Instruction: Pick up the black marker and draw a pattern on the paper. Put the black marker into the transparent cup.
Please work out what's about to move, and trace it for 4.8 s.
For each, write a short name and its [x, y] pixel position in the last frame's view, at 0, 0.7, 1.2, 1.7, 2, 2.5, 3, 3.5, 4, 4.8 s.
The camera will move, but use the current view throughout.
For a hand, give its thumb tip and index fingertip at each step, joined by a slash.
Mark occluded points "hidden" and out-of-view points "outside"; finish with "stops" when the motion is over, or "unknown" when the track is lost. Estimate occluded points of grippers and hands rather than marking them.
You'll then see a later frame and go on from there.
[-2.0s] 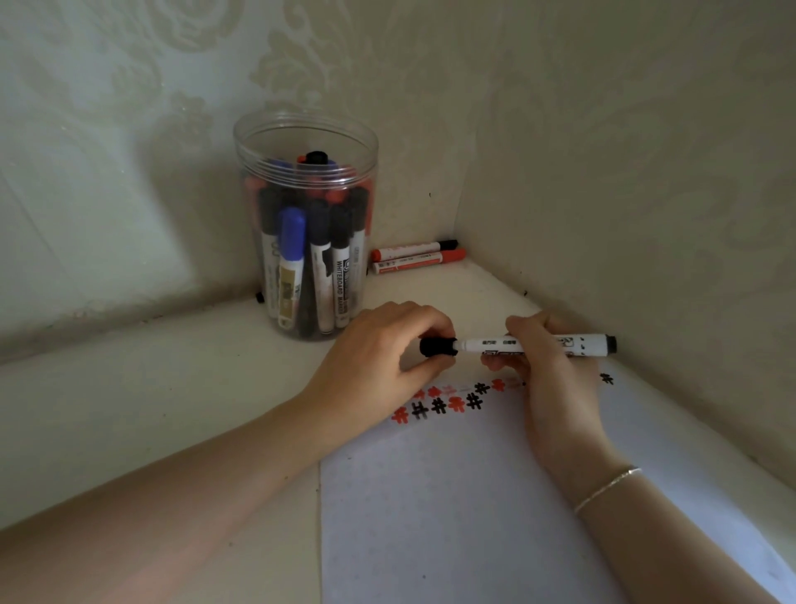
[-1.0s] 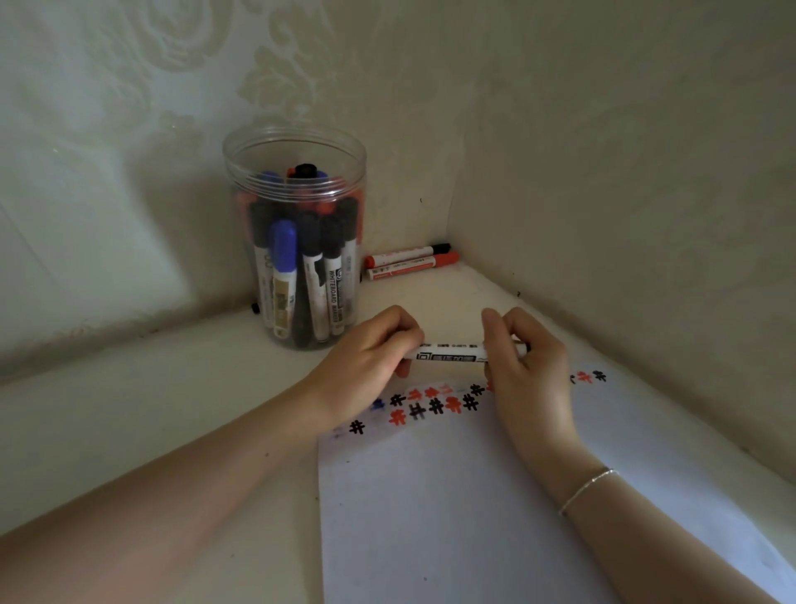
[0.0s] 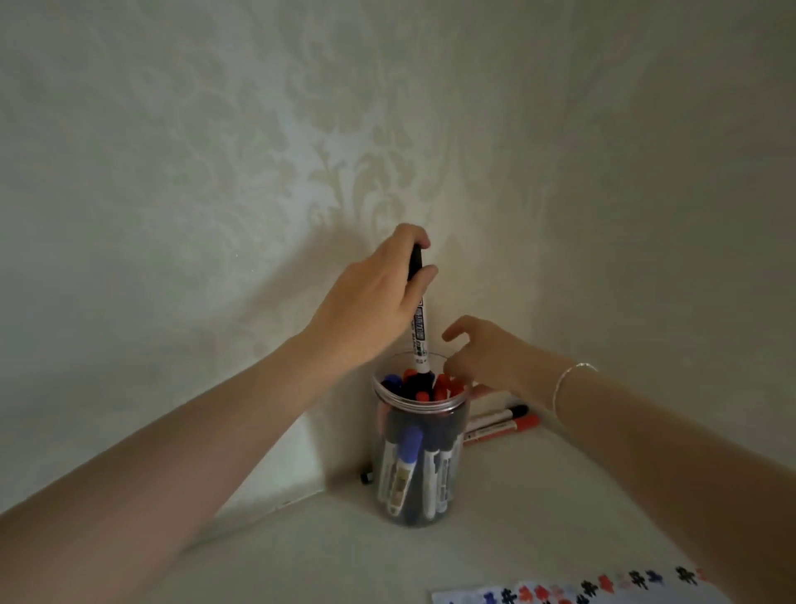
white marker with black cap: [419, 316] [391, 348] [376, 392] hidden hidden hidden hidden hidden hidden hidden
thin black marker: [367, 476] [367, 476] [367, 476] [367, 476] [417, 453] [506, 366] [591, 433] [677, 459] [670, 523] [648, 537]
transparent cup of markers: [420, 442] [392, 467] [377, 472] [362, 470] stops
left hand: [437, 262]/[426, 240] [414, 304]/[411, 261] [407, 388]/[389, 369] [372, 382]/[330, 401] [383, 350]/[361, 360] [490, 334]/[484, 346] [585, 457]/[576, 484] [534, 494]/[525, 498] [567, 566]/[556, 543] outside/[583, 576]
right hand: [448, 369]/[437, 340] [421, 388]/[390, 378] [408, 386]/[391, 380] [396, 359]/[379, 384] [438, 454]/[410, 446] [492, 387]/[497, 376] [539, 429]/[563, 440] [617, 418]/[618, 445] [595, 510]/[618, 527] [601, 545]/[618, 566]

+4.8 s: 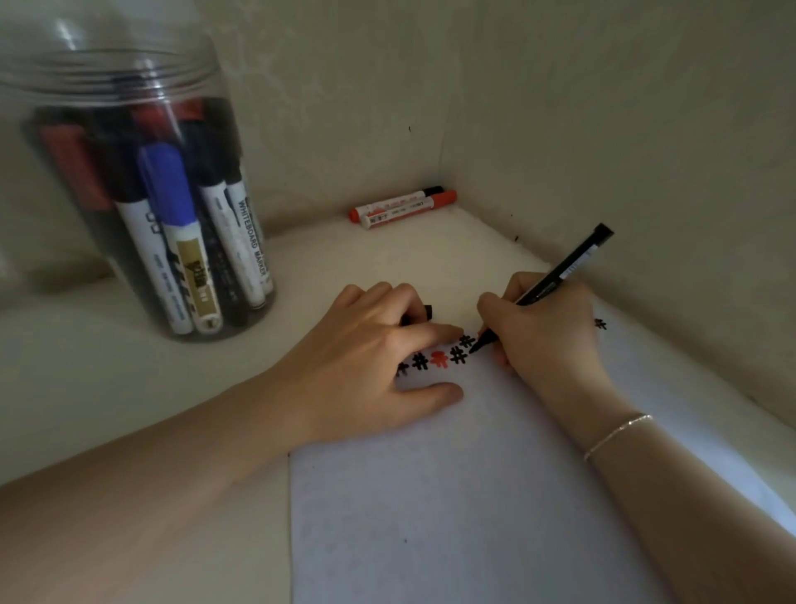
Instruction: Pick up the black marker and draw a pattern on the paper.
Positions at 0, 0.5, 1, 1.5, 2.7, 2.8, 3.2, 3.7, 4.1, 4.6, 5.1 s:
thin black marker: [542, 288] [541, 287] [539, 289] [543, 285] [550, 293] [551, 294] [514, 301] [480, 299] [459, 305] [454, 315] [408, 44]
left hand: [464, 389]/[465, 333] [463, 388]/[461, 334] [466, 388]/[462, 336] [465, 390]/[460, 334] [414, 308]/[422, 296] [413, 309]/[422, 296] [429, 319]/[436, 306] [432, 308]/[450, 300] [433, 310]/[440, 304] [433, 317]/[443, 316] [410, 60]/outside
right hand: [491, 305]/[503, 324] [492, 307]/[509, 326] [490, 310]/[503, 327] [495, 308]/[506, 323] [512, 268]/[536, 302] [514, 266]/[539, 301] [482, 267]/[506, 304] [526, 233]/[508, 276] [465, 264]/[486, 315] [452, 272]/[475, 321] [453, 110]/[450, 143]

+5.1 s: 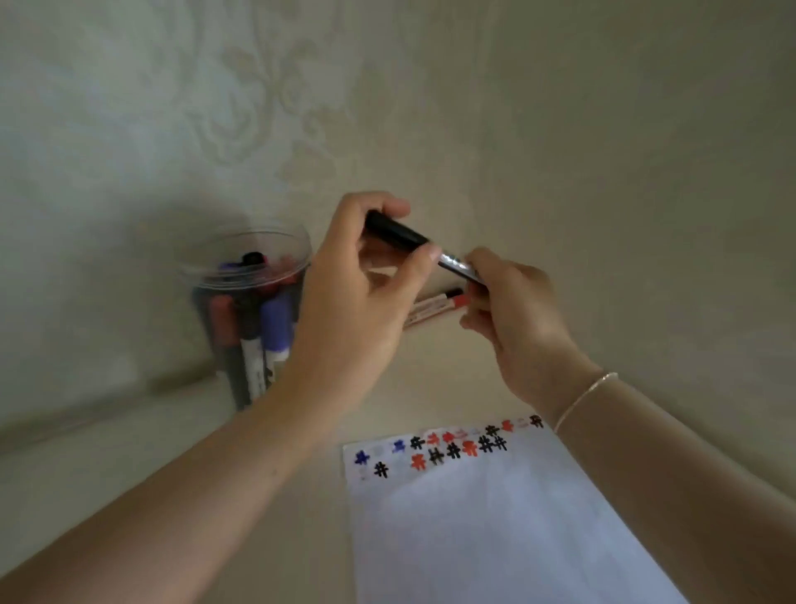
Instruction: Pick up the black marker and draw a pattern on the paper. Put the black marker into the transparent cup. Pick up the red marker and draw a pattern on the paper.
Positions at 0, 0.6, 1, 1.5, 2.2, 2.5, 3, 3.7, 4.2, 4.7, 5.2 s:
thin black marker: [435, 254] [236, 146] [246, 182] [265, 223] hidden hidden hidden hidden hidden hidden hidden
white marker with red cap: [435, 310] [437, 299] [411, 320] [342, 225] [414, 238] [476, 246] [512, 274] [502, 290] [502, 276] [582, 309] [566, 375]
left hand: [434, 246]/[411, 209] [245, 101]/[225, 28] [268, 141]/[264, 77] [283, 192]/[287, 181] [332, 134]/[312, 183] [465, 282]/[433, 298] [496, 297]/[499, 324] [492, 318]/[461, 356] [485, 307]/[486, 338] [456, 348]/[460, 337] [511, 463]/[504, 408]
right hand: [464, 255]/[463, 283] [429, 340]/[415, 336] [376, 317]/[377, 308] [318, 180]/[331, 196] [395, 181]/[402, 200] [459, 189]/[462, 223] [456, 275]/[467, 295] [456, 293]/[446, 325] [442, 271]/[470, 301] [544, 282]/[542, 301] [509, 380]/[536, 397]

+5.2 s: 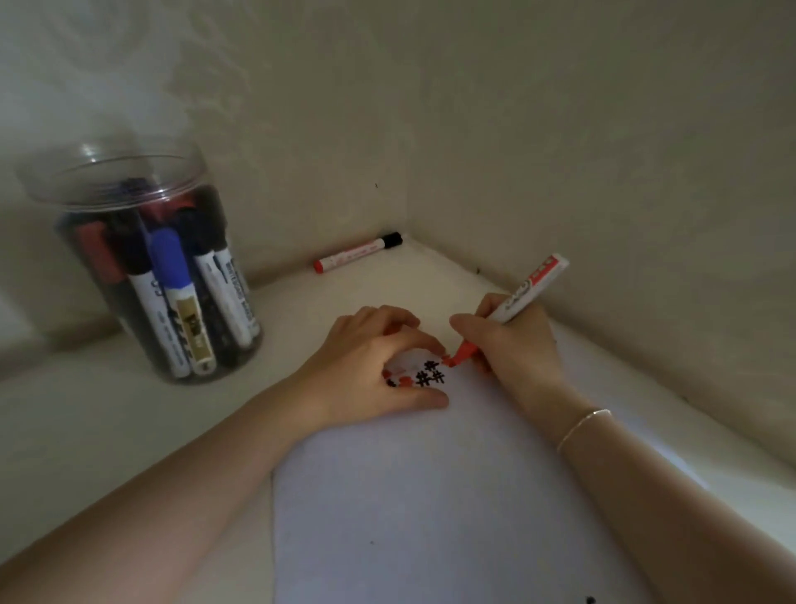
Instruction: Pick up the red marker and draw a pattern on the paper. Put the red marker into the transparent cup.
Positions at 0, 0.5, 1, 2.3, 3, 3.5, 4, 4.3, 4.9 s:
white marker with red cap: [509, 308] [504, 314] [509, 308] [510, 314] [474, 323] [430, 336] [329, 75] outside [43, 14]
white marker with black cap and red end: [358, 252] [358, 252] [358, 252] [358, 252] [358, 252] [358, 252] [358, 252] [359, 260] [302, 238]
left hand: [450, 398]/[450, 347] [450, 401]/[454, 346] [449, 403]/[457, 348] [413, 332]/[415, 318] [440, 332]/[444, 327] [405, 303]/[401, 358] outside outside outside
right hand: [455, 318]/[480, 333] [456, 328]/[477, 342] [468, 329]/[487, 339] [491, 293]/[493, 304] [458, 293]/[453, 319] [461, 289]/[482, 334] [373, 111]/[358, 170] [359, 257]/[339, 244] [282, 233]/[274, 230]

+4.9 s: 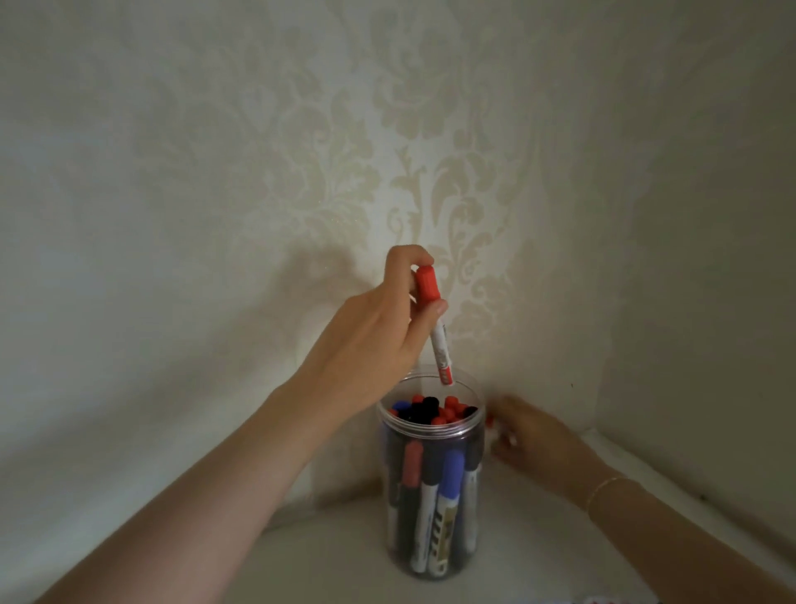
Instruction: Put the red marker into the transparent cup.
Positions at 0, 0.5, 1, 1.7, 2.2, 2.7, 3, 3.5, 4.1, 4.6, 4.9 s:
white marker with red cap: [437, 325] [429, 349] [400, 367] [416, 379] [375, 397] [407, 402] [410, 418] [421, 404] [458, 389] [483, 400] [476, 405]
white marker with black cap and red end: [495, 421] [515, 413] [480, 418] [498, 423] [476, 426] [501, 432] [475, 418] [484, 422] [476, 418] [501, 428] [496, 431]
transparent cup of markers: [432, 478] [431, 478] [403, 494] [416, 498] [414, 510] [431, 510] [434, 514] [429, 512] [410, 504] [414, 503] [421, 509]
left hand: [446, 302]/[436, 264] [443, 321]/[438, 284] [410, 333]/[412, 283] [421, 350]/[432, 306] [364, 359]/[379, 315] [400, 370]/[410, 322] [409, 385]/[433, 348] [424, 368]/[447, 318] [415, 411]/[445, 399] [423, 429]/[441, 429] [421, 428]/[430, 452]
right hand: [493, 425]/[483, 419] [447, 395]/[444, 389] [426, 417]/[428, 406] [441, 418]/[438, 407] [412, 432]/[423, 415] [441, 444]/[421, 432] [437, 445]/[421, 438] [449, 437]/[428, 441] [418, 410]/[424, 407] [439, 413]/[452, 424] [442, 426]/[458, 433]

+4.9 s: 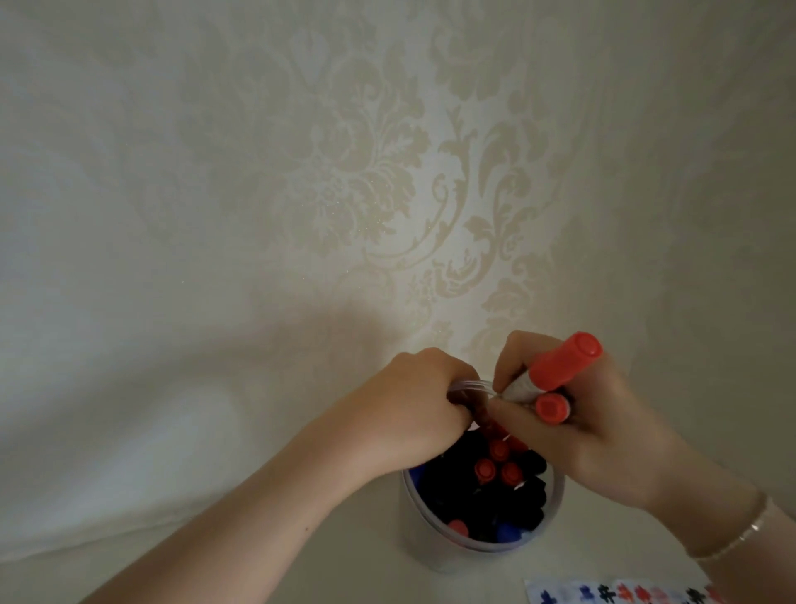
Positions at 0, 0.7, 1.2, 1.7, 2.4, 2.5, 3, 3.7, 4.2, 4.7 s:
white marker with red cap: [532, 380] [545, 390] [508, 367] [483, 378] [483, 384] [482, 383] [481, 384] [515, 384] [524, 411] [504, 394]
white marker with black cap and red end: [555, 407] [568, 416] [563, 363] [523, 359] [561, 356] [559, 348] [504, 338] [557, 362] [612, 373] [618, 394]
transparent cup of markers: [475, 481] [476, 476] [474, 471] [475, 486] [474, 481] [475, 480] [473, 476] [487, 450] [506, 461] [523, 471]
left hand: [464, 402]/[476, 425] [487, 403]/[479, 420] [459, 389]/[481, 407] [458, 379]/[486, 377] [486, 407]/[483, 385] [488, 410]/[485, 379] [482, 402]/[462, 402] [497, 420]/[502, 387] [504, 443]/[527, 428] [533, 441]/[546, 421]
right hand: [492, 400]/[514, 407] [504, 402]/[517, 411] [488, 367]/[506, 353] [464, 370]/[465, 366] [480, 377]/[460, 381] [481, 378]/[461, 381] [482, 382]/[464, 380] [505, 385]/[512, 380] [522, 380]/[548, 393] [529, 396]/[557, 407]

